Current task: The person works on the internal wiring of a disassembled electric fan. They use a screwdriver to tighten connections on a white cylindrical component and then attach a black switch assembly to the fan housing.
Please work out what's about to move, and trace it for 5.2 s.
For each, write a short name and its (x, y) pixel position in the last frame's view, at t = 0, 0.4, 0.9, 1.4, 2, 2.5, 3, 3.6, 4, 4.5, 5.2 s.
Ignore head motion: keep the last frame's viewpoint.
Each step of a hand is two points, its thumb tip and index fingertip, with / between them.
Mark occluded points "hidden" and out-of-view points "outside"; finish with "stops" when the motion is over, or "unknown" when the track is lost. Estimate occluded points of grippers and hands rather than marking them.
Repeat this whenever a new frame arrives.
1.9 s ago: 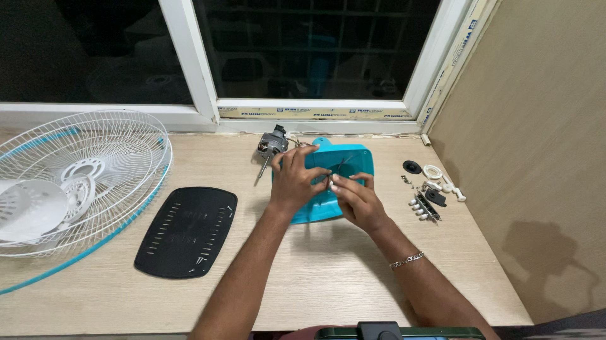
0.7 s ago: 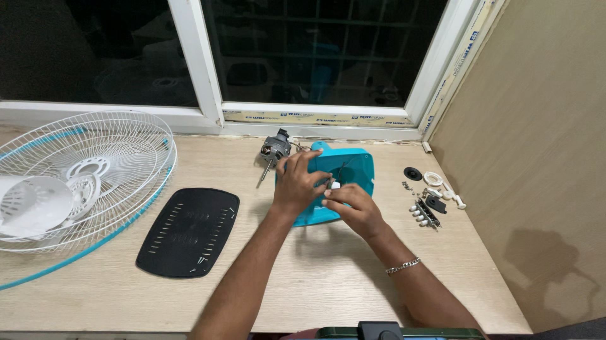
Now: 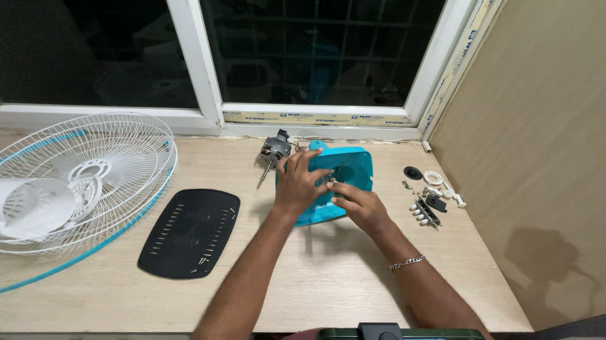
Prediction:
green-handled screwdriver: hidden hidden (358, 176) (373, 165) (352, 177) (358, 185) (351, 188) (349, 189) (344, 187) (344, 185) (333, 180)
left hand: (330, 185)/(326, 177) (327, 184)/(325, 177) (326, 192)/(324, 163) (316, 184)/(315, 176) (327, 185)/(320, 167) (329, 183)/(321, 176) (331, 185)/(323, 178) (331, 184)/(325, 179) (329, 181)/(322, 177) (317, 181)/(321, 166) (325, 181)/(325, 172)
right hand: (336, 200)/(335, 196) (343, 194)/(344, 192) (355, 180)/(373, 175) (377, 166)/(373, 161) (348, 182)/(350, 171) (351, 187)/(365, 181) (347, 191)/(357, 185) (347, 192)/(351, 186) (341, 192)/(346, 185) (341, 190)/(344, 183) (338, 189)/(341, 193)

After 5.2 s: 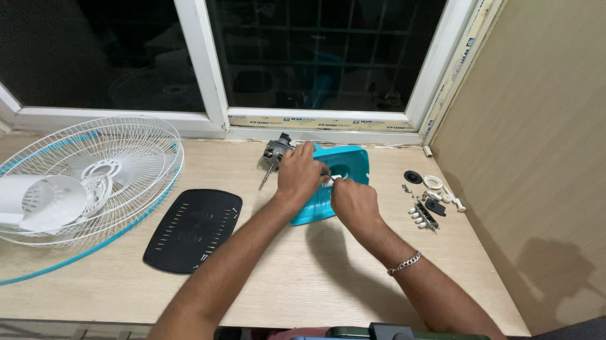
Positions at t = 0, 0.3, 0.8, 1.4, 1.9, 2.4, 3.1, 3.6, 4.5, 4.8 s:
green-handled screwdriver: (334, 180) (335, 180) (337, 178) (340, 175) (358, 174) (352, 162) (354, 186) (346, 188) (348, 189) (340, 186)
left hand: (326, 182)/(325, 173) (325, 182)/(326, 172) (319, 184)/(325, 170) (322, 188)/(322, 169) (334, 196)/(325, 171) (331, 192)/(325, 173) (330, 183)/(324, 174) stops
right hand: (338, 189)/(342, 194) (336, 182)/(341, 191) (338, 179)/(343, 186) (344, 183)/(345, 176) (359, 174)/(354, 156) (349, 166)/(351, 158) (349, 188)/(360, 183) (337, 192)/(347, 183) (340, 191)/(342, 183) (342, 192)/(343, 189)

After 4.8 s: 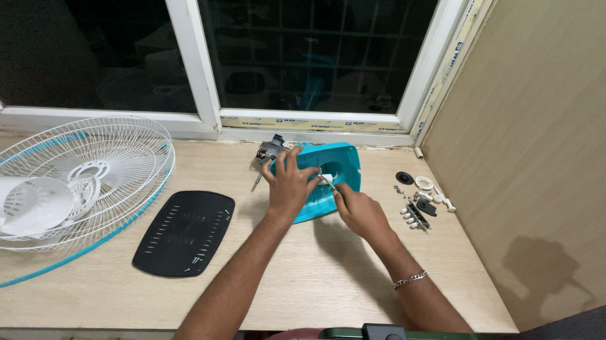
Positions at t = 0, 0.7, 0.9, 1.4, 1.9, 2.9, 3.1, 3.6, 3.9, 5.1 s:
green-handled screwdriver: (333, 188) (333, 188) (329, 186) (334, 179) (329, 179) (377, 161) (377, 169) (373, 202) (368, 215) (370, 212)
left hand: (321, 183)/(315, 175) (322, 181)/(316, 175) (321, 181)/(317, 175) (320, 177)/(315, 173) (317, 176)/(312, 172) (310, 173)/(316, 166) (305, 163)/(314, 157) (266, 158)/(264, 144) (205, 191)/(204, 180) (299, 186)/(295, 177)
right hand: (336, 194)/(337, 191) (334, 194)/(337, 191) (330, 191)/(336, 192) (331, 180)/(335, 190) (332, 178)/(328, 187) (376, 161)/(370, 157) (373, 171)/(373, 172) (369, 206)/(378, 204) (359, 205)/(375, 202) (400, 218)/(417, 213)

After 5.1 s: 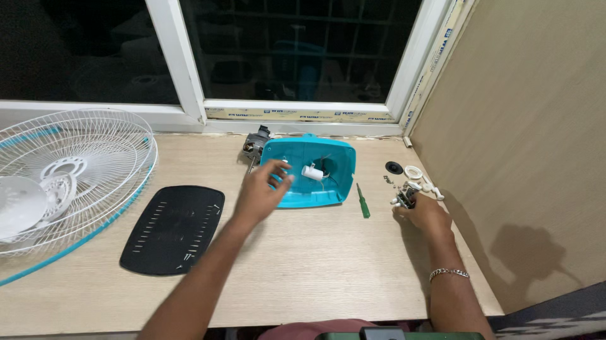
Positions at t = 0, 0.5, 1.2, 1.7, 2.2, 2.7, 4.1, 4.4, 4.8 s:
green-handled screwdriver: (363, 202) (363, 202) (376, 192) (384, 185) (344, 188) (344, 189) (331, 178) (330, 179) (340, 174)
black switch assembly with white buttons: (405, 197) (371, 171) (313, 186) (302, 178) (295, 173) (296, 173) (299, 191) stops
left hand: (293, 180)/(290, 170) (341, 202)/(340, 184) (307, 187)/(316, 172) (296, 179)/(302, 162) (289, 175)/(292, 157) (289, 175)/(291, 156) (297, 179)/(308, 172) (296, 178)/(307, 171) (299, 179)/(309, 181)
right hand: (395, 210)/(413, 205) (386, 169)/(363, 165) (347, 182)/(354, 186) (378, 188)/(385, 187) (339, 193)/(340, 183) (337, 191)/(342, 185) (325, 181)/(326, 171) (325, 182)/(327, 171) (336, 176)/(336, 171)

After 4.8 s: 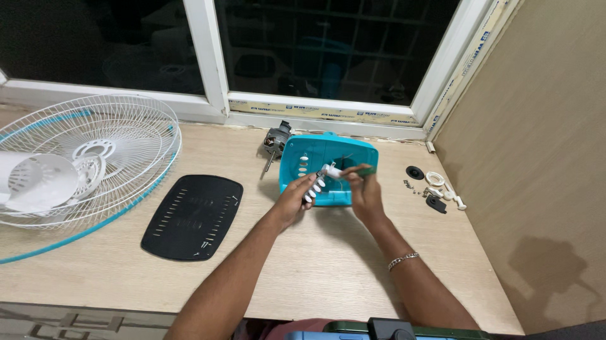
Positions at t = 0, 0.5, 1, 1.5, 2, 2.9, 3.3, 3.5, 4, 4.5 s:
green-handled screwdriver: (358, 172) (343, 204) (331, 218) stops
black switch assembly with white buttons: (313, 188) (314, 177) (318, 186) (329, 182) (327, 176) (314, 175) (312, 176) (312, 176) (312, 175) (300, 168)
left hand: (313, 175)/(323, 177) (308, 172)/(308, 162) (323, 187)/(308, 170) (319, 185)/(315, 177) (297, 167)/(284, 150) (311, 180)/(298, 161) (312, 180)/(303, 166) (312, 180)/(302, 165) (311, 180)/(301, 164) (300, 172)/(287, 157)
right hand: (351, 174)/(352, 168) (340, 210)/(337, 199) (325, 199)/(329, 175) (326, 190)/(333, 168) (328, 186)/(335, 164) (314, 182)/(325, 166) (316, 186)/(316, 177) (318, 185)/(316, 174) (318, 185)/(314, 170) (316, 190)/(311, 175)

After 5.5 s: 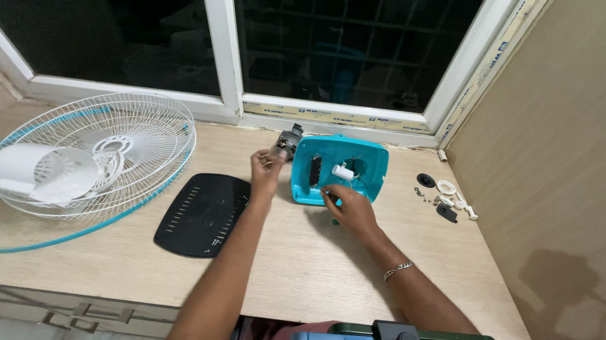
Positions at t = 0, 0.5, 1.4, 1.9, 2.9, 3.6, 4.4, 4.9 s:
small metal screw: hidden hidden (242, 195) (297, 185) (350, 175) (342, 177) (325, 167) (324, 162)
left hand: (283, 156)/(270, 151) (240, 198)/(241, 190) (246, 193)/(243, 191) (293, 187)/(291, 181) (322, 164)/(314, 147) (330, 172)/(324, 157) (323, 173)/(322, 159) (324, 174)/(323, 160)
right hand: (323, 197)/(322, 190) (287, 206)/(287, 203) (277, 203)/(279, 199) (304, 187)/(297, 183) (354, 179)/(352, 175) (347, 181)/(343, 177) (333, 166)/(328, 164) (330, 164)/(326, 162)

